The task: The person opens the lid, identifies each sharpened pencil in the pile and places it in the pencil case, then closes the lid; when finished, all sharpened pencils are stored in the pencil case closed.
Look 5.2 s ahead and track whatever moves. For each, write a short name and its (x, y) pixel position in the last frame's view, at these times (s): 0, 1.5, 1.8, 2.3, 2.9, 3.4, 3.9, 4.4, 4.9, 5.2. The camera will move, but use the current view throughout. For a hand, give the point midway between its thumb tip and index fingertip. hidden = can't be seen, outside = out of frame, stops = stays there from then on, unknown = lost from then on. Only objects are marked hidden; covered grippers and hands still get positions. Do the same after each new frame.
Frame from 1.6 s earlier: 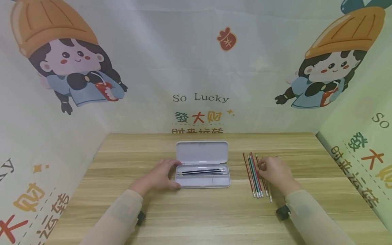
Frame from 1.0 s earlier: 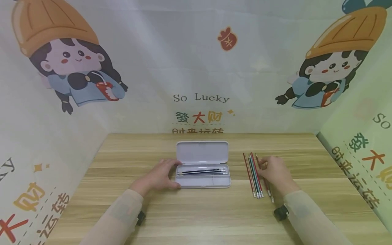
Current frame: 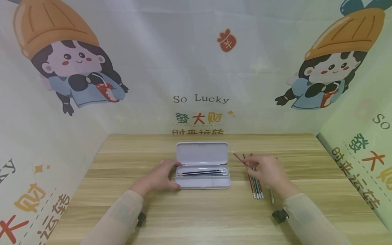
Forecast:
red sharpened pencil: (251, 167) (202, 172) stops
right hand: (238, 162) (196, 166) (194, 167) (199, 168) (223, 166) (239, 167) (244, 168) (243, 165) stops

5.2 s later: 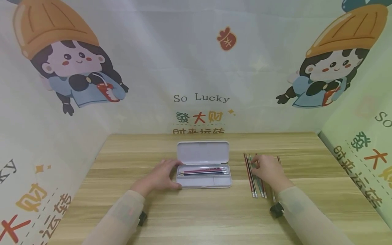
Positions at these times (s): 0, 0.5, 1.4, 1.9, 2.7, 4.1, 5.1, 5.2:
green sharpened pencil: (257, 176) (254, 176) (257, 175) (253, 170) (218, 168) (201, 173) stops
right hand: (244, 163) (243, 163) (242, 161) (237, 158) (208, 166) (200, 166) (240, 162) (242, 162)

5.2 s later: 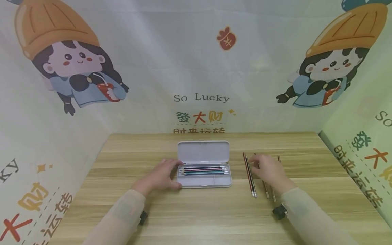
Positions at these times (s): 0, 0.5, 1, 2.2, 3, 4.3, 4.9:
black sharpened pencil: (251, 177) (251, 177) (256, 176) (254, 171) (232, 169) (203, 167) (204, 168)
right hand: (242, 162) (242, 163) (241, 164) (239, 160) (218, 165) (199, 163) (218, 143)

